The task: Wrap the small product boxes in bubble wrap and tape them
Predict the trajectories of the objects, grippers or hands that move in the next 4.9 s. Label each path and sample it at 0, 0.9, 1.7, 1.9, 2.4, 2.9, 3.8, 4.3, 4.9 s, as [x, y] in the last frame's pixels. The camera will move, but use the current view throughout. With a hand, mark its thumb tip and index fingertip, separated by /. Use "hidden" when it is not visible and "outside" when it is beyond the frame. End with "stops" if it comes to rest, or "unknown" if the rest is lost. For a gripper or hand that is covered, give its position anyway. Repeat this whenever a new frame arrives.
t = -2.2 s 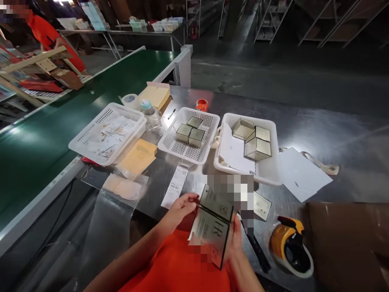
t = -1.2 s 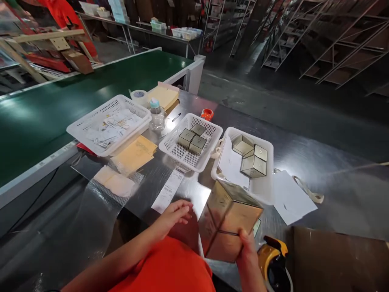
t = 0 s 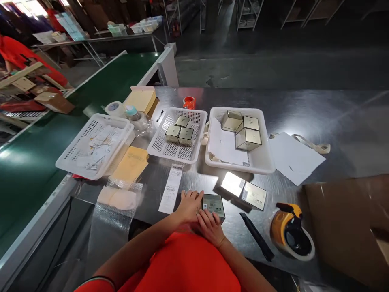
pair of gold product boxes: [204, 208] [204, 210] [205, 212] [205, 212] [193, 188] [184, 167] [210, 178] [208, 174] [208, 174]
pair of gold product boxes: [244, 191] [244, 191] [251, 190] [251, 189] [249, 185] [245, 175] [265, 179] stops
white paper label slip: [171, 189] [171, 189] [171, 189] [171, 189] [171, 189] [171, 189] [171, 189] [175, 188] [181, 195]
left hand: [201, 214]/[204, 191] [210, 222]/[204, 197] [209, 223]/[204, 198] [208, 224]/[203, 199] [196, 200]/[194, 178] [186, 176]/[186, 158] [211, 189]/[213, 167] [172, 190]/[167, 184] [178, 195]/[175, 198]
right hand: [202, 223]/[194, 216] [220, 223]/[218, 202] [234, 202]/[233, 181] [235, 197]/[233, 181] [240, 192]/[233, 179] [238, 185]/[232, 172] [256, 186]/[253, 174] [202, 191]/[200, 183] [178, 196]/[180, 197]

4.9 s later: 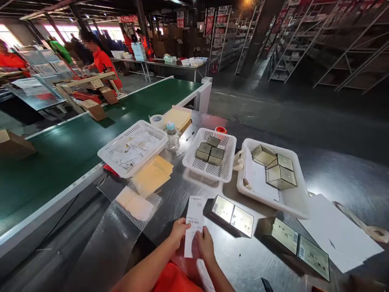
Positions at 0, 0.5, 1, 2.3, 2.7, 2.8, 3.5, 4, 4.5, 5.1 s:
white paper label slip: [194, 225] [221, 150] [211, 163] stops
pale pink folded cloth: [134, 204] [134, 204] [130, 198] [170, 163] stops
bubble wrap sheet: [115, 237] [115, 237] [109, 234] [144, 215] [167, 227] [168, 227] [169, 224] [167, 224] [169, 224] [171, 225]
left hand: [194, 224]/[190, 227] [148, 235]/[149, 235] [135, 221]/[141, 211] [141, 239]/[149, 221] [164, 246]/[169, 222] [168, 251]/[173, 227] [171, 250]/[176, 228] [171, 249]/[176, 228] [171, 249]/[176, 227] [163, 246]/[171, 228]
right hand: [196, 227]/[196, 229] [218, 149]/[222, 144] [138, 209]/[136, 202] [163, 207]/[162, 210] [195, 210]/[197, 212] [197, 212]/[198, 211] [226, 227]/[232, 204] [222, 220]/[226, 205] [221, 223]/[221, 205] [229, 218]/[230, 206]

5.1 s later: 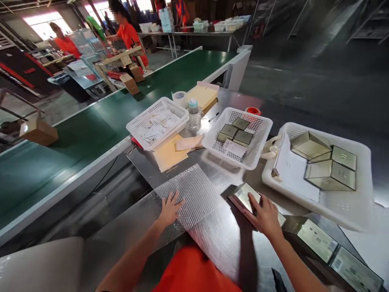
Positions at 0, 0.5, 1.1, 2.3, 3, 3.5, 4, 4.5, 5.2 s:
pair of gold product boxes: [257, 205] [232, 203] [196, 192] [191, 192] [194, 195] [194, 195] [190, 193] [192, 193] [187, 198]
bubble wrap sheet: [185, 199] [190, 197] [191, 203] [190, 206] [190, 206] [193, 205] [189, 199] [191, 197] [187, 206]
left hand: [177, 213]/[185, 201] [186, 201]/[194, 190] [177, 201]/[182, 189] [180, 194]/[181, 178] [187, 194]/[181, 179] [189, 195]/[181, 178] unknown
right hand: [246, 206]/[249, 194] [221, 207]/[231, 192] [187, 193]/[193, 183] [190, 202]/[202, 184] [209, 190]/[215, 183] [220, 183]/[220, 187] [194, 206]/[188, 200] [192, 208]/[187, 201] [187, 192]/[192, 186]

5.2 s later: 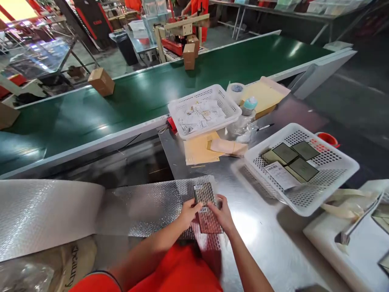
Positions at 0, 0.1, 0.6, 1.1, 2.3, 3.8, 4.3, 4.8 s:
pair of gold product boxes: [208, 208] [211, 208] [245, 217] [243, 217] [244, 217] [243, 215] [242, 212] [233, 217]
bubble wrap sheet: [198, 208] [201, 208] [228, 211] [226, 212] [224, 210] [224, 208] [220, 205] [214, 208]
left hand: [205, 203]/[204, 204] [208, 204]/[207, 204] [241, 210]/[240, 210] [235, 212]/[234, 212] [227, 212]/[228, 215] [234, 213]/[236, 217] [239, 214]/[234, 218] [227, 214]/[224, 213]
right hand: [210, 202]/[215, 196] [213, 202]/[217, 197] [248, 210]/[259, 206] [244, 210]/[256, 204] [234, 209]/[250, 206] [237, 211]/[248, 206] [239, 215]/[248, 206] [239, 217]/[245, 207]

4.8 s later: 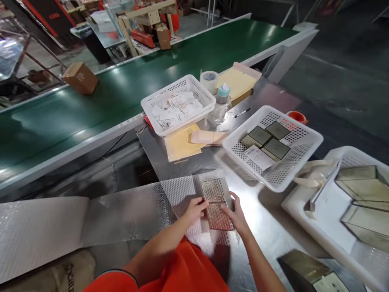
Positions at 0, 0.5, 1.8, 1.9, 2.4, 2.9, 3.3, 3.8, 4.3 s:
pair of gold product boxes: [217, 204] [214, 204] [190, 207] [194, 207] [235, 206] [235, 202] [211, 202] [200, 206] [199, 206]
bubble wrap sheet: [204, 199] [197, 198] [177, 199] [180, 197] [212, 199] [206, 202] [197, 202] [186, 202] [185, 203]
left hand: [210, 203]/[210, 202] [199, 202]/[201, 204] [182, 199]/[184, 203] [188, 200]/[189, 202] [217, 215]/[217, 203] [182, 232]/[189, 217] [180, 228]/[187, 219] [178, 224]/[185, 218] [185, 227]/[190, 217]
right hand: [222, 203]/[228, 192] [205, 204]/[220, 194] [179, 213]/[184, 200] [185, 211]/[190, 199] [229, 207]/[236, 198] [224, 209]/[229, 198] [204, 210]/[200, 197] [191, 211]/[201, 195] [191, 212]/[203, 192]

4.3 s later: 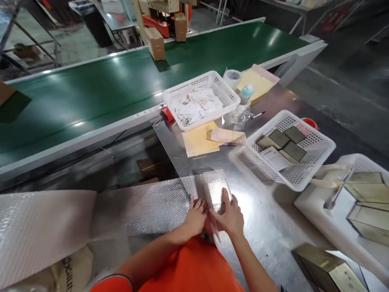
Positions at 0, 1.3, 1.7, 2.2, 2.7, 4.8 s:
pair of gold product boxes: [218, 202] [216, 209] [243, 204] [247, 201] [241, 199] [240, 200]
bubble wrap sheet: [207, 199] [208, 206] [228, 204] [227, 206] [225, 202] [245, 207]
left hand: [207, 221]/[210, 212] [196, 221]/[202, 212] [221, 220]/[228, 208] [202, 218]/[210, 205] [205, 213]/[212, 203] unknown
right hand: [215, 207]/[226, 189] [208, 213]/[207, 196] [238, 209]/[238, 195] [240, 209]/[242, 193] outside [257, 217]/[263, 201]

